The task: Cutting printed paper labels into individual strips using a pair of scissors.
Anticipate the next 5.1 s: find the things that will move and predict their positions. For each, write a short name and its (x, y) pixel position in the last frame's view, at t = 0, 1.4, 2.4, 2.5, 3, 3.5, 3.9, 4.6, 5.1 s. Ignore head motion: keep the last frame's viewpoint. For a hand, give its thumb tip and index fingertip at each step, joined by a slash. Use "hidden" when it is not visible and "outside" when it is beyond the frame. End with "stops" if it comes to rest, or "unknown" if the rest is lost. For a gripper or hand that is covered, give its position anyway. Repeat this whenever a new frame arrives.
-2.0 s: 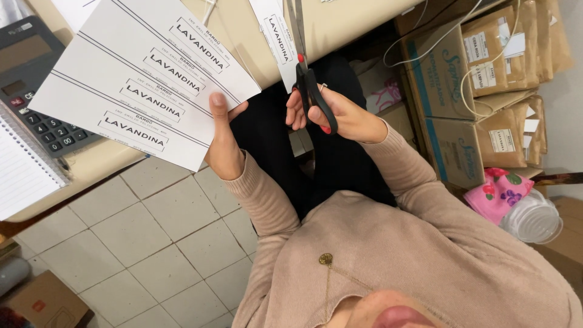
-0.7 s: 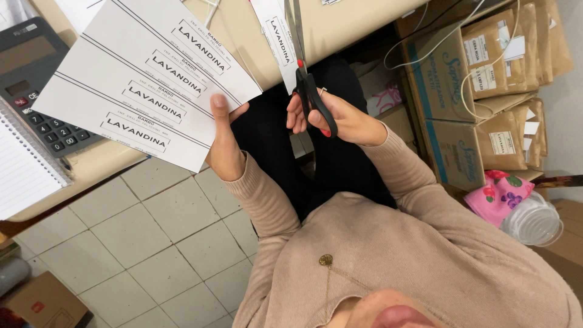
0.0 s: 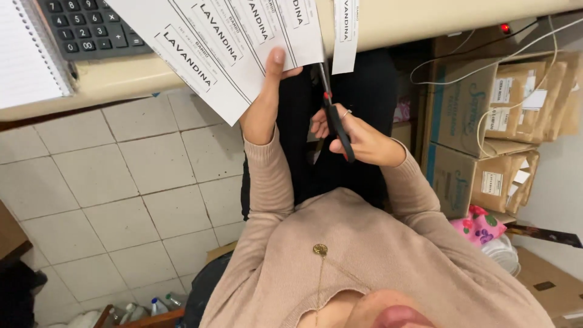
black and red scissors: (328, 100) (340, 83) (340, 93) (337, 96) stops
printed LAVANDINA label sheet: (228, 38) (231, 16) (222, 20) (221, 19) (260, 42) (277, 53) (281, 54) stops
left hand: (278, 51)/(277, 40) (290, 55)/(283, 46) (288, 52)/(275, 41) (286, 50)/(277, 41) (304, 64)/(307, 56) (311, 65)/(310, 56) stops
right hand: (331, 148)/(316, 115) (339, 132)/(328, 111) (340, 141)/(327, 118) (337, 143)/(325, 121) (333, 146)/(322, 121) (337, 144)/(324, 118) (338, 143)/(325, 118) (337, 143)/(324, 117) (333, 134)/(330, 126)

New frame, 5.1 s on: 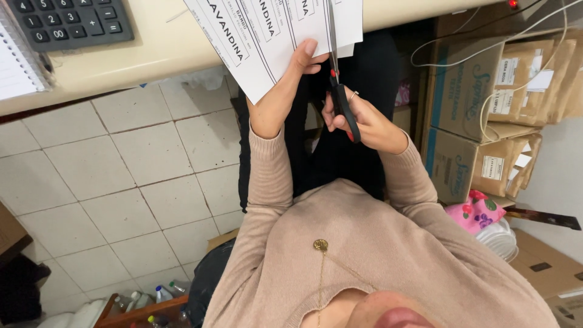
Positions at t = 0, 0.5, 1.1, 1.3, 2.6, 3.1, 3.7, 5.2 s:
black and red scissors: (334, 77) (334, 77) (334, 78) (341, 73) (348, 98) (349, 94) (355, 97) (360, 118)
printed LAVANDINA label sheet: (276, 33) (275, 33) (275, 31) (278, 17) (298, 49) (297, 50) (307, 50) (314, 53)
left hand: (310, 43)/(310, 34) (309, 44)/(309, 34) (311, 45)/(307, 38) (294, 48)/(282, 41) (261, 48)/(236, 31) (260, 50)/(244, 34) (269, 45)/(257, 30) (284, 45)/(275, 26)
right hand: (333, 120)/(329, 111) (332, 117)/(332, 113) (331, 119)/(334, 116) (336, 114)/(339, 112) (342, 134)/(343, 124) (338, 130)/(342, 124) (339, 129)/(337, 118) (339, 108)/(335, 92)

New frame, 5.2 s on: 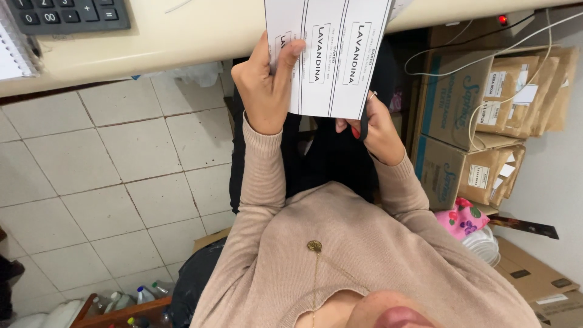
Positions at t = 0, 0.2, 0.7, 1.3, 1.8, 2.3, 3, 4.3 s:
black and red scissors: (363, 120) (363, 118) (355, 110) outside outside outside (343, 94) (344, 85)
printed LAVANDINA label sheet: (326, 53) (328, 52) (312, 42) outside (239, 0) outside (279, 36) (290, 33)
left hand: (297, 42)/(288, 24) (296, 40)/(288, 24) (283, 32)/(275, 24) outside (215, 3)/(221, 5) (202, 10)/(213, 15) (220, 13)/(215, 18) (236, 12)/(226, 15)
right hand: (344, 110)/(340, 94) (343, 107)/(340, 82) (341, 101)/(334, 77) (337, 36)/(330, 39) (350, 32)/(339, 38) (389, 12)/(365, 15) (347, 144)/(332, 119) (348, 135)/(335, 110)

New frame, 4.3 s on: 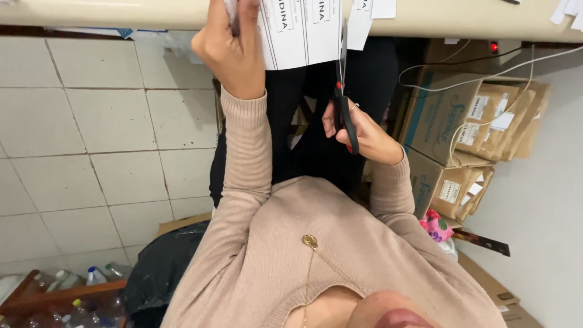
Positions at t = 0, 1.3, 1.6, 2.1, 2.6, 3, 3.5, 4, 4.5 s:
black and red scissors: (340, 90) (341, 90) (340, 89) (340, 87) (346, 90) (347, 92) (349, 94) (354, 93) (354, 99)
printed LAVANDINA label sheet: (299, 27) (302, 29) (298, 30) (297, 25) (307, 36) (309, 34) (309, 36) (322, 40) (323, 41)
left hand: outside outside outside/(237, 10) outside (270, 1)/outside (274, 4)/outside (278, 3)/outside (293, 12)/outside (295, 10)/outside
right hand: (338, 139)/(326, 114) (331, 131)/(331, 124) (330, 128)/(332, 122) (328, 126)/(331, 121) (335, 123)/(329, 110) (334, 120)/(331, 112) (333, 116)/(334, 110) (341, 108)/(334, 100) (338, 102)/(332, 97)

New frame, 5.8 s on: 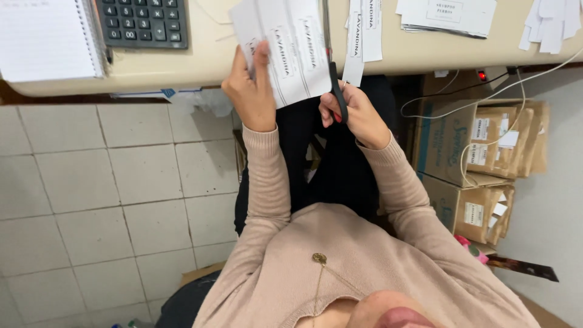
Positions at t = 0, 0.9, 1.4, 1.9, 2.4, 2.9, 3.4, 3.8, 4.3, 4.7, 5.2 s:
black and red scissors: (331, 60) (348, 45) (358, 23) (391, 28) (408, 45) (346, 116) (332, 111) stops
printed LAVANDINA label sheet: (284, 50) (227, 43) (229, 41) (252, 48) (316, 26) (288, 34) (317, 49) (314, 53) (312, 54) (309, 54) (307, 56)
single LAVANDINA label strip: (355, 38) (355, 38) (369, 27) (367, 37) stops
left hand: (261, 45)/(257, 41) (208, 63)/(221, 64) (210, 63)/(226, 69) (232, 60)/(238, 68) (318, 70)/(304, 56) (285, 55)/(281, 48) (314, 82)/(296, 58) (320, 81)/(300, 61) (322, 80)/(308, 69) stops
right hand: (325, 93)/(322, 99) (337, 81)/(340, 60) (345, 57)/(346, 42) (366, 49)/(362, 34) (365, 59)/(379, 53) (341, 159)/(321, 127) (326, 155)/(313, 130) (331, 155)/(318, 129) (330, 152)/(321, 131) (327, 148)/(326, 137) (325, 147)/(330, 144)

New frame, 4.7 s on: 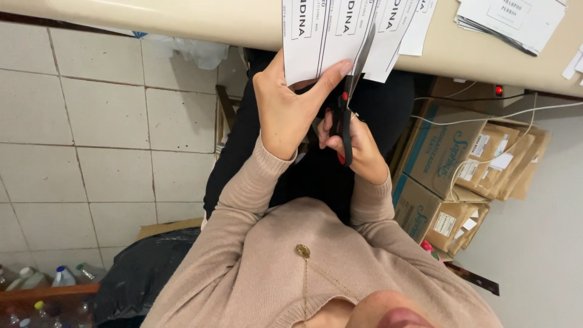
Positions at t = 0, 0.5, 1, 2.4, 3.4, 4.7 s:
black and red scissors: (345, 99) (344, 101) (338, 115) (351, 118) (345, 131) (364, 138)
printed LAVANDINA label sheet: (337, 29) (334, 30) (320, 41) (348, 61) (343, 59) (368, 81)
left hand: (344, 67)/(329, 48) (343, 67)/(328, 50) (302, 66)/(264, 18) (319, 69)/(298, 28) (321, 71)/(289, 23) (345, 93)/(325, 40)
right hand: (329, 143)/(327, 129) (326, 141)/(330, 136) (321, 150)/(330, 143) (332, 156)/(327, 135) (328, 152)/(328, 143) (346, 146)/(336, 136)

